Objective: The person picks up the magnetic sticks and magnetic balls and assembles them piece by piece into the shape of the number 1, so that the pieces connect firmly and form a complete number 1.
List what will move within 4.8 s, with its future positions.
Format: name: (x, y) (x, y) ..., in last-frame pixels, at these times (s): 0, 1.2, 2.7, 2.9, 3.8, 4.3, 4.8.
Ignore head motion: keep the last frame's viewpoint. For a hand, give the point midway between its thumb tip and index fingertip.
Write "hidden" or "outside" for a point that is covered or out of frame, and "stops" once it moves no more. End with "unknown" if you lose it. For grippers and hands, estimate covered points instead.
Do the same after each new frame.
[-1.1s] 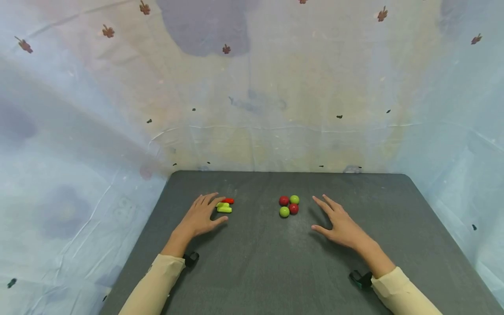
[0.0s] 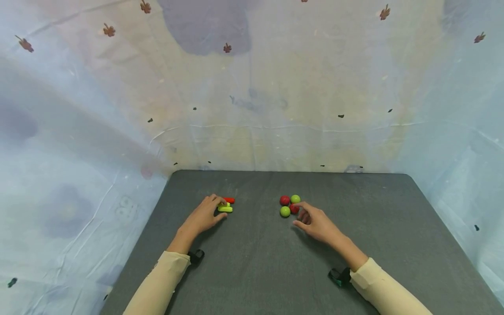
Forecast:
yellow-green magnetic stick: (225, 209) (227, 213) (262, 221) (267, 223) (282, 229) (288, 229) (294, 229)
green magnetic ball: (285, 212) (283, 212) (288, 218) (291, 218) (295, 219) (297, 221) (305, 220)
left hand: (223, 212) (225, 216) (259, 225) (265, 227) (280, 232) (285, 232) (287, 219)
right hand: (291, 215) (280, 215) (284, 221) (287, 219) (291, 222) (293, 223) (300, 221)

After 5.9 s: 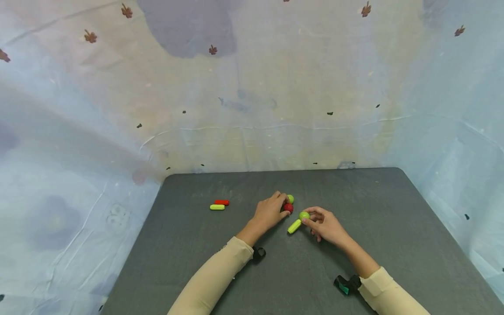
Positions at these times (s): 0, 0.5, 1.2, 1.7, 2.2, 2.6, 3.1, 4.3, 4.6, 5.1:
red magnetic ball: (289, 208) (288, 210) (281, 217) (277, 225) (279, 229) (280, 229) (279, 229) (286, 226) stops
left hand: (287, 209) (287, 210) (280, 219) (276, 227) (278, 231) (279, 231) (277, 231) (284, 228) (285, 229) (270, 226)
right hand: (300, 217) (302, 215) (300, 213) (298, 210) (296, 210) (295, 211) (294, 211) (285, 224) stops

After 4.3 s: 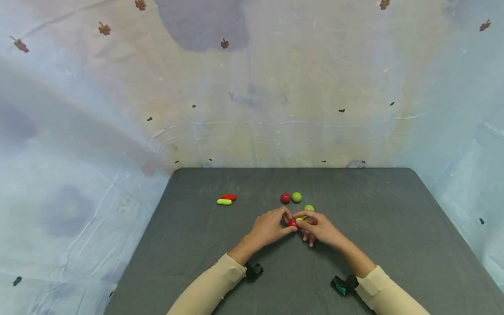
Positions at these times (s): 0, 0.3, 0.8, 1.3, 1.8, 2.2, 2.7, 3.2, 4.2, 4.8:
yellow-green magnetic stick: (224, 201) (224, 201) (224, 201) (224, 201) (224, 201) (224, 201) (225, 202) (226, 205) (250, 214) (269, 222)
left hand: (291, 226) (292, 226) (277, 223) (252, 212) (232, 206) (224, 204) (221, 205) (222, 208) (246, 217) (266, 226)

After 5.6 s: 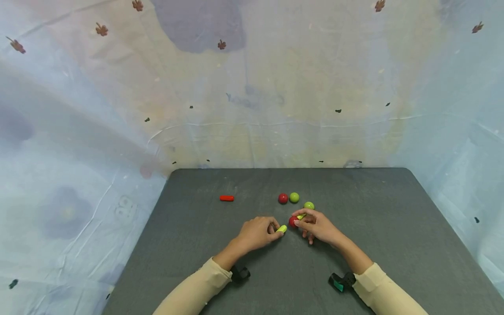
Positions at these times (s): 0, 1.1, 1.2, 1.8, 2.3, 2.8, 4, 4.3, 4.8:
red magnetic ball: (283, 199) (283, 199) (283, 199) (283, 199) (283, 199) (283, 198) (278, 204) (277, 209) (274, 215)
left hand: (278, 234) (286, 232) (285, 229) (279, 208) (280, 201) (283, 199) (277, 205) (274, 210) (272, 217)

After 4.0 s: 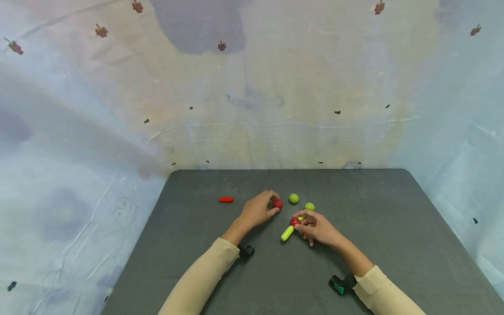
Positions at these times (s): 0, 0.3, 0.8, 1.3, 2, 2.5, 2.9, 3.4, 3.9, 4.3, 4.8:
red magnetic ball: (278, 205) (276, 210) (273, 216) (272, 224) (274, 236) (278, 238) stops
left hand: (276, 206) (274, 211) (271, 218) (269, 226) (272, 239) (276, 240) (275, 238) (259, 225) (238, 209) (230, 204) (226, 200)

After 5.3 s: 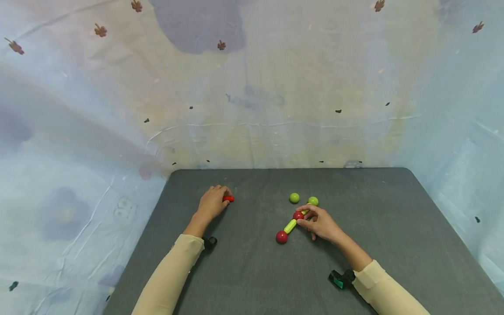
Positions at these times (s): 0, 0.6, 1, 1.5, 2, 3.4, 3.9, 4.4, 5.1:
red magnetic stick: (228, 199) (229, 200) (233, 202) (243, 209) (252, 218) (271, 244) stops
left hand: (226, 200) (226, 202) (231, 205) (241, 212) (251, 221) (269, 247) (272, 243) (276, 224) (285, 203)

